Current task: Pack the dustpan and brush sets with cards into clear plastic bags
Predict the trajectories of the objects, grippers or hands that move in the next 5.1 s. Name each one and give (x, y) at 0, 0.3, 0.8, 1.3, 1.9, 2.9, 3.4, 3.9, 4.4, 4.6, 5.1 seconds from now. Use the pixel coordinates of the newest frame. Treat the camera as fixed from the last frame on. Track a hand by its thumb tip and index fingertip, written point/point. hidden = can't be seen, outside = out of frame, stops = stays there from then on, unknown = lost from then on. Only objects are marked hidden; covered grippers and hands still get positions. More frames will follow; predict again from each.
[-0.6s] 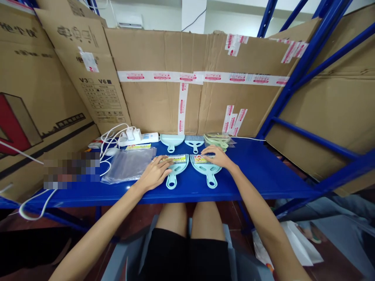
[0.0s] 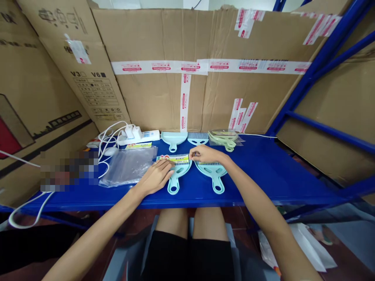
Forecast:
light blue dustpan and brush set with card: (212, 171) (212, 171) (212, 171) (212, 171) (212, 171) (212, 171) (212, 171) (211, 174) (207, 175) (209, 172) (206, 191)
left hand: (173, 171)/(175, 169) (173, 170)/(176, 169) (173, 170)/(177, 168) (175, 185)/(176, 182) (175, 181)/(177, 175) (174, 170)/(176, 165) (174, 170)/(177, 164) (175, 196)/(175, 192) (174, 193)/(175, 191) (173, 192)/(173, 191) (176, 193)/(171, 192)
right hand: (192, 159)/(190, 160) (192, 154)/(188, 156) (194, 154)/(193, 155) (192, 163)/(192, 161) (191, 157)/(191, 158) (190, 156)/(187, 158) (227, 169)/(222, 170) (213, 190)/(216, 190) (214, 174)/(214, 171) (214, 166)/(213, 163) (232, 176)/(224, 173)

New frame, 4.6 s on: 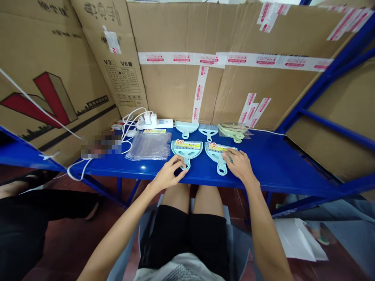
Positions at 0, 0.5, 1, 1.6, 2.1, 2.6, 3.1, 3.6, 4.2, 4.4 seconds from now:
light blue dustpan and brush set with card: (187, 151) (186, 151) (183, 157) (205, 184) (217, 178) (232, 166) (226, 145) (205, 154) (206, 121) (212, 115)
clear plastic bag: (149, 146) (149, 146) (149, 146) (149, 146) (149, 146) (152, 144) (162, 181) (172, 185) (185, 127) (193, 114)
left hand: (186, 169)/(187, 168) (189, 170)/(184, 170) (179, 177)/(176, 181) (174, 202)/(172, 204) (183, 185)/(186, 176) (145, 147)/(142, 141) (160, 169)/(167, 165) (168, 172)/(179, 180) (191, 109)/(183, 85) (190, 109)/(187, 104)
right hand: (222, 154)/(221, 152) (239, 161)/(231, 159) (243, 162)/(235, 164) (220, 185)/(207, 169) (229, 191)/(223, 160) (240, 179)/(241, 156) (227, 165)/(238, 131) (216, 168)/(208, 139) (212, 132)/(214, 108) (219, 126)/(225, 104)

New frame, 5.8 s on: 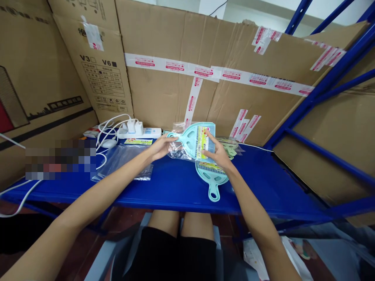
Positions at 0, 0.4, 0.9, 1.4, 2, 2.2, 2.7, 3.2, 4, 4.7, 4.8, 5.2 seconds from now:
light blue dustpan and brush set with card: (195, 141) (198, 144) (204, 145) (200, 142) (206, 129) (233, 135) (226, 140) (217, 142) (222, 148) stops
light blue dustpan and brush set with card: (212, 174) (212, 174) (212, 174) (212, 174) (212, 174) (212, 174) (212, 174) (212, 174) (212, 173) (207, 178) (206, 177) (201, 174)
clear plastic bag: (182, 144) (187, 146) (194, 148) (202, 143) (207, 127) (231, 131) (227, 140) (221, 142) (225, 143) stops
left hand: (179, 138)/(183, 130) (180, 142)/(184, 137) (179, 137)/(178, 144) (174, 132)/(181, 138) (182, 139)/(188, 139) (185, 142)/(190, 142) (195, 158)/(198, 159) (193, 167)/(196, 170) (195, 167)/(198, 165) (195, 168)/(196, 160) (195, 169)/(196, 160) (189, 158)/(192, 154)
right hand: (201, 152)/(206, 129) (213, 138)/(215, 130) (210, 142)/(212, 137) (222, 136)/(215, 136) (217, 137)/(221, 131) (242, 135)/(244, 133) (238, 134)/(239, 134) (227, 140)/(228, 139) (220, 183)/(209, 159) (210, 178)/(204, 162) (210, 180)/(203, 162) (204, 169)/(199, 163)

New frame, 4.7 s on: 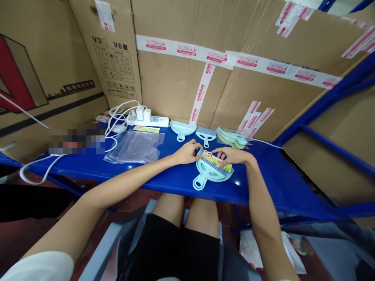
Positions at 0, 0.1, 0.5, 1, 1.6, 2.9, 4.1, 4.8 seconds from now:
light blue dustpan and brush set with card: (212, 168) (211, 167) (206, 163) (211, 140) (208, 141) (217, 131) (198, 158) (201, 133)
clear plastic bag: (135, 147) (135, 147) (135, 147) (135, 147) (135, 147) (166, 141) (177, 174) (182, 130)
left hand: (201, 157)/(203, 150) (201, 158)/(202, 150) (195, 147)/(199, 144) (200, 140)/(197, 137) (199, 142)/(197, 141) (157, 138)/(161, 135) (193, 156)/(195, 158) (178, 131)/(180, 120)
right hand: (215, 167)/(210, 153) (215, 170)/(209, 152) (210, 158)/(206, 153) (215, 137)/(224, 124) (214, 141)/(213, 129) (222, 142)/(232, 118) (209, 164)/(197, 141) (207, 146)/(217, 121)

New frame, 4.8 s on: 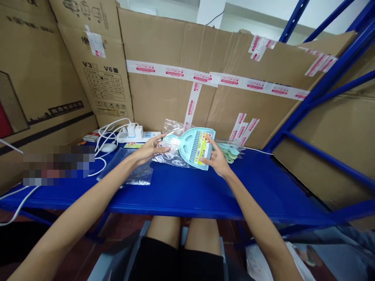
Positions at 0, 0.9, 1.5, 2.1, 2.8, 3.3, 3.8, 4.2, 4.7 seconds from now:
light blue dustpan and brush set with card: (193, 148) (190, 151) (194, 148) (193, 150) (191, 141) (249, 133) (244, 143) (231, 142) (229, 144)
clear plastic bag: (174, 146) (174, 154) (182, 155) (195, 152) (194, 142) (248, 132) (243, 139) (231, 140) (230, 143)
left hand: (170, 147)/(172, 135) (172, 145)/(176, 142) (175, 144)/(179, 144) (173, 144)/(179, 149) (174, 144)/(181, 142) (178, 148)/(187, 149) (178, 149)/(184, 151) (176, 159)/(182, 158) (175, 160)/(183, 158)
right hand: (200, 161)/(208, 135) (196, 164)/(198, 137) (209, 146)/(212, 135) (211, 147)/(211, 141) (204, 148)/(206, 140) (261, 139)/(262, 136) (249, 137)/(247, 139) (240, 135)/(237, 137) (234, 143)/(238, 140)

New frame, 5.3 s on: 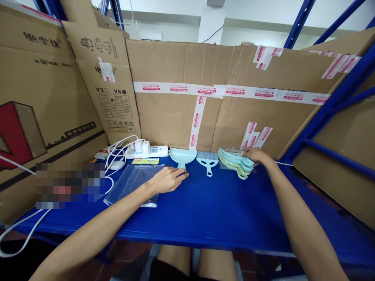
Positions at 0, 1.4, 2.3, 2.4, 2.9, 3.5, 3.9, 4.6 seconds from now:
light blue dustpan: (182, 156) (189, 175) (185, 190) (186, 189) (206, 183) (208, 186) (204, 185) (201, 180)
light blue hand brush: (207, 160) (225, 169) (206, 169) (210, 165) (200, 185) (204, 184) (199, 183) (199, 176)
clear plastic bag: (132, 184) (132, 184) (132, 184) (132, 184) (132, 184) (132, 184) (132, 184) (137, 198)
left hand: (182, 178)/(188, 175) (173, 167)/(177, 167) (162, 170)/(159, 174) (163, 169)/(160, 174) (193, 190)/(194, 170) (192, 186)/(192, 181) (192, 188)/(191, 184) (154, 163)/(153, 159)
right hand: (238, 149)/(244, 151) (228, 152)/(228, 149) (218, 161)/(216, 163) (223, 159)/(220, 159) (193, 193)/(194, 186) (194, 193)/(193, 187) (197, 196)/(192, 189) (208, 181)/(203, 177)

